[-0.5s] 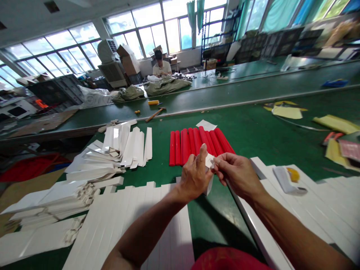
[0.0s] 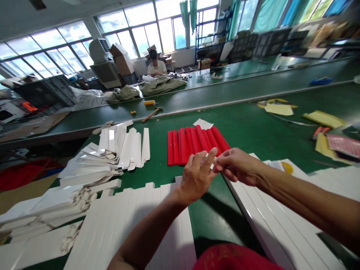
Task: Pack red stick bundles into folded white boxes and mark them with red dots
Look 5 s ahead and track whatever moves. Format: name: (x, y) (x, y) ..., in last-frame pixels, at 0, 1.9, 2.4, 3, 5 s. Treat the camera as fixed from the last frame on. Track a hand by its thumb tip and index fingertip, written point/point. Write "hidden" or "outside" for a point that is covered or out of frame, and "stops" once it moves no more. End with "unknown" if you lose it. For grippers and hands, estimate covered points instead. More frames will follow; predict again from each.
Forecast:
long white box: (213, 168) (213, 189) (244, 234) stops
long white box: hidden (134, 147) (194, 162) (191, 167) (217, 178)
red stick bundle: hidden hidden hidden (226, 144) (220, 161)
left hand: (218, 169)/(216, 150) (126, 141)/(123, 152) (187, 153)/(183, 148) (197, 162)/(187, 153) (224, 174)/(204, 158)
right hand: (212, 164)/(221, 167) (205, 193)/(214, 180) (189, 174)/(200, 167) (218, 159)/(220, 156) (207, 126)/(214, 130)

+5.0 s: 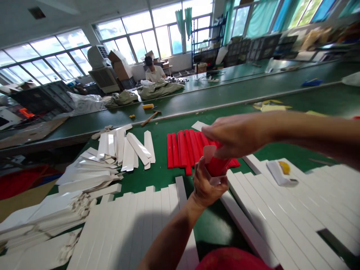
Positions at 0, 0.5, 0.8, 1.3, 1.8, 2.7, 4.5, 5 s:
long white box: (216, 178) (202, 172) (201, 176) (197, 184) (197, 186) (199, 187) (205, 179) (196, 179)
red stick bundle: (218, 162) (202, 167) (202, 166) hidden hidden hidden hidden hidden
left hand: (223, 174)/(202, 160) (212, 172)/(193, 156) (196, 163)/(199, 153) (193, 175)/(193, 162) (195, 171)/(198, 160) (195, 175)/(201, 164) (195, 173)/(205, 161) (194, 167)/(198, 156)
right hand: (204, 128)/(211, 132) (210, 161)/(202, 161) (200, 160)/(196, 158) (205, 163)/(196, 160) (189, 177)/(193, 160) (189, 176)/(187, 163) (292, 179)/(288, 180) (261, 169)/(269, 175)

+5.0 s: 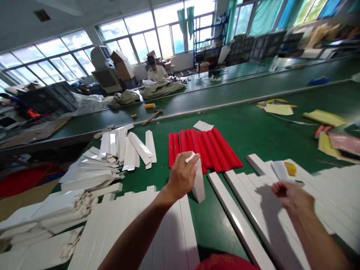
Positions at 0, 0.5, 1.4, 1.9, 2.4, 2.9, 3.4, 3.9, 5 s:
long white box: (237, 218) (237, 218) (237, 218) (237, 218) (228, 201) (236, 210) stops
long white box: (197, 178) (199, 178) (196, 177) (206, 202) (223, 210) (227, 212) (232, 222) stops
long white box: (140, 148) (140, 148) (140, 148) (137, 149) (137, 145) (141, 147) (196, 168) (197, 162) (201, 176)
left hand: (195, 166)/(200, 155) (205, 169)/(201, 149) (198, 178)/(200, 158) (158, 160)/(156, 158) (151, 166)/(148, 161) (143, 159)/(141, 152) (175, 163)/(184, 153) (209, 162)/(187, 143) (211, 163)/(196, 149)
right hand: (265, 168)/(274, 175) (204, 162)/(208, 168) (198, 176)/(203, 177) (208, 198)/(209, 194) (222, 201)/(225, 190) (224, 201)/(233, 196) (193, 194)/(197, 156) (198, 177)/(200, 171) unknown

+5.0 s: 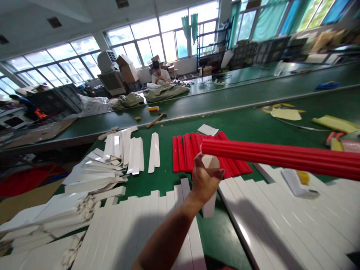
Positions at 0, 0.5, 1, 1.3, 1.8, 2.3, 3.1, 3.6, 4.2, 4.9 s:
long white box: (210, 184) (225, 187) (250, 207) (219, 189) (224, 185) (227, 188) (228, 187) (228, 193) (244, 189) (245, 189)
red stick bundle: hidden hidden (243, 171) (217, 179) (221, 172) hidden hidden hidden hidden hidden
left hand: (221, 170)/(205, 154) (233, 183)/(217, 163) (245, 192)/(226, 170) (228, 185)/(210, 166) (217, 171)/(222, 162) (216, 177)/(219, 168) (218, 174)/(224, 163) (219, 180)/(225, 169) (215, 178)/(225, 168) (216, 178)/(225, 168)

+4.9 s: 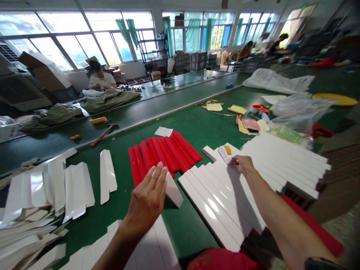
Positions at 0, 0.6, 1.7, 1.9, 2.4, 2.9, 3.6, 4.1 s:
long white box: (172, 190) (170, 190) (163, 193) (161, 190) (169, 195) (189, 210) (183, 223) (171, 237)
long white box: (107, 175) (107, 175) (107, 175) (107, 175) (107, 175) (107, 175) (104, 172) (111, 194)
left hand: (163, 182)/(169, 169) (164, 181)/(167, 168) (168, 184)/(161, 164) (165, 188)/(162, 168) (164, 181)/(155, 164) (111, 196)/(103, 192) (101, 188)/(100, 187) (93, 210)/(100, 204)
right hand: (234, 150)/(233, 152) (231, 162)/(234, 164) (159, 173)/(172, 171) (159, 176)/(169, 173) (167, 196)/(174, 191) (180, 199)/(185, 186) (173, 212)/(174, 195) (157, 220)/(164, 215)

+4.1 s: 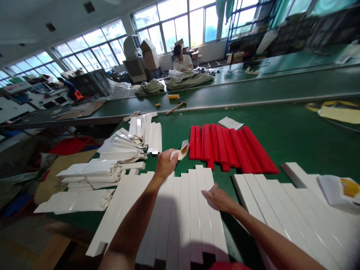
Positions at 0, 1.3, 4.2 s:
long white box: (214, 212) (216, 200) (216, 200)
long white box: (182, 151) (239, 170) (234, 169)
left hand: (176, 153)/(179, 153) (160, 148)/(157, 145) (289, 90)/(247, 85)
right hand: (206, 192)/(211, 193) (229, 174)/(233, 172) (229, 177)/(227, 162)

